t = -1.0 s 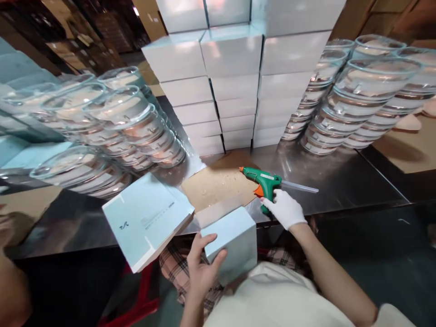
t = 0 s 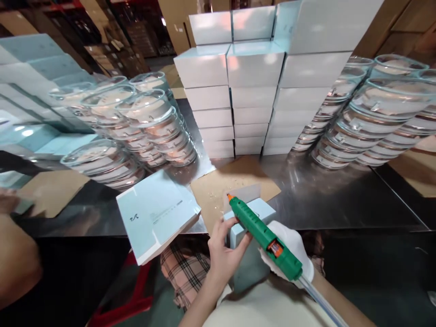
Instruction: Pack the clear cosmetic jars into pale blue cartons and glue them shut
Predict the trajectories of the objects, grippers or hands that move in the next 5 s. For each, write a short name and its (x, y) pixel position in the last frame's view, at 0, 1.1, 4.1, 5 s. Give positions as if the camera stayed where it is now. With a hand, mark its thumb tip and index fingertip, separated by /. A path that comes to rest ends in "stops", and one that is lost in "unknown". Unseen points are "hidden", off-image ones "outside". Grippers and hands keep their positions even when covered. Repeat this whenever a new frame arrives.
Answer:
pale blue carton: (251, 245) (253, 250) (237, 212) (241, 216)
clear oval cosmetic jar: (399, 96) (399, 96) (324, 215) (297, 196)
left hand: (246, 229)/(240, 220) (240, 239)/(232, 228) (252, 232)/(222, 192) (250, 237)/(223, 201)

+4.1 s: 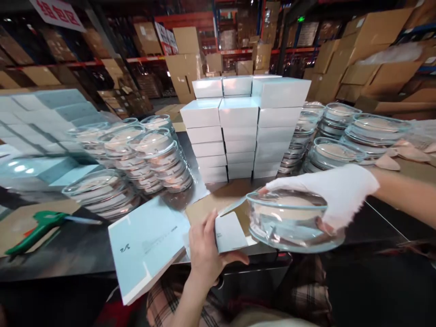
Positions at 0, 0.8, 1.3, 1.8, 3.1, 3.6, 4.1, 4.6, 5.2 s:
pale blue carton: (228, 229) (232, 232) (222, 249) (228, 243) (242, 261) (243, 261) (237, 260) (238, 263) (229, 244)
green hot glue gun: (264, 202) (264, 202) (264, 202) (264, 202) (278, 233) (269, 238) (260, 208) stops
clear oval cosmetic jar: (293, 221) (276, 209) (246, 228) (230, 241) hidden hidden hidden hidden hidden
left hand: (243, 248)/(215, 210) (241, 251)/(215, 219) (215, 264)/(204, 237) (212, 273)/(213, 255) (236, 242)/(229, 236) (235, 245)/(228, 239) (223, 245)/(216, 241) (218, 241)/(201, 230) unknown
right hand: (310, 225)/(266, 190) (252, 184)/(254, 169) (262, 242)/(239, 196) (250, 256)/(240, 229) (266, 244)/(265, 240) (267, 250)/(274, 251) (260, 207)/(261, 212) (257, 249)/(238, 226) (248, 234)/(246, 206)

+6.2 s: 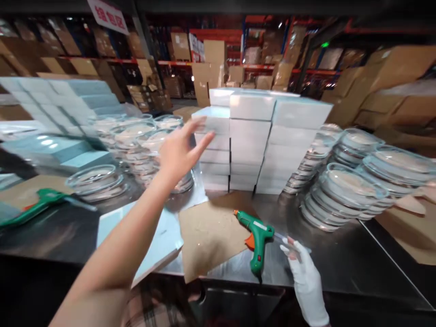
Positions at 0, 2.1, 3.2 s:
green hot glue gun: (258, 232) (258, 232) (248, 288)
left hand: (203, 133)/(191, 126) outside/(200, 297) (223, 274)/(220, 262)
right hand: (286, 254)/(283, 244) (252, 276)/(257, 257) (242, 296)/(248, 299)

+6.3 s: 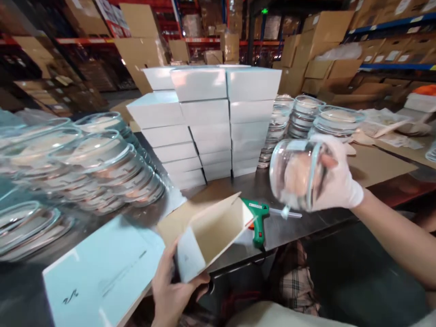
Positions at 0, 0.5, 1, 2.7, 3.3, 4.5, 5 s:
green hot glue gun: (258, 214) (258, 214) (258, 214) (248, 248) (247, 211) stops
pale blue carton: (213, 236) (222, 249) (218, 246) (224, 270) (220, 273) (206, 258) (114, 64)
clear oval cosmetic jar: (298, 174) (229, 222) (218, 248) hidden hidden hidden hidden
left hand: (200, 267)/(181, 242) (212, 257)/(204, 253) unknown
right hand: (290, 173)/(300, 146) (252, 229)/(229, 238) (247, 258)/(233, 216) (244, 261)/(253, 260) (244, 211)/(249, 219) (227, 286)/(222, 276) (107, 63)/(109, 52)

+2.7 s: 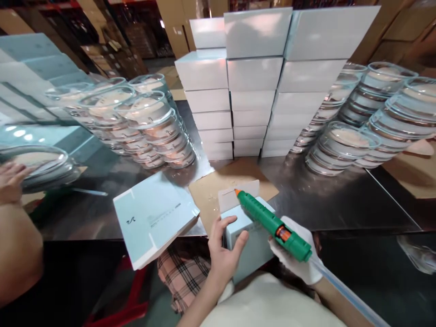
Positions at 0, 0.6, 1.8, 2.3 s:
green hot glue gun: (274, 227) (274, 194) stops
pale blue carton: (249, 238) (246, 240) (234, 223) (175, 6)
left hand: (242, 231)/(234, 220) (232, 230)/(225, 222) unknown
right hand: (269, 236)/(279, 238) (272, 193)/(276, 201) (250, 251)/(249, 242) (170, 2)/outside

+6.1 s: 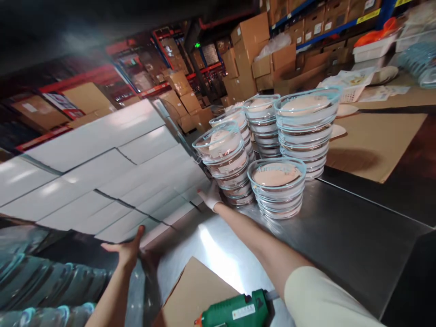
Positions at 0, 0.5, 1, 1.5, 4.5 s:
pale blue carton: (20, 177) (5, 177) stops
stack of pale blue cartons: (112, 186) (127, 187) stops
stack of clear oval jars: (226, 165) (226, 165) (254, 154) (276, 152) (267, 158)
left hand: (144, 225)/(132, 227) (218, 257)/(198, 227) (253, 177)/(227, 172) (279, 173)/(248, 166) (250, 202)/(220, 178)
right hand: (198, 192)/(210, 181) (269, 259)/(256, 238) (280, 259)/(264, 241) (273, 240)/(263, 241) (263, 237)/(265, 232)

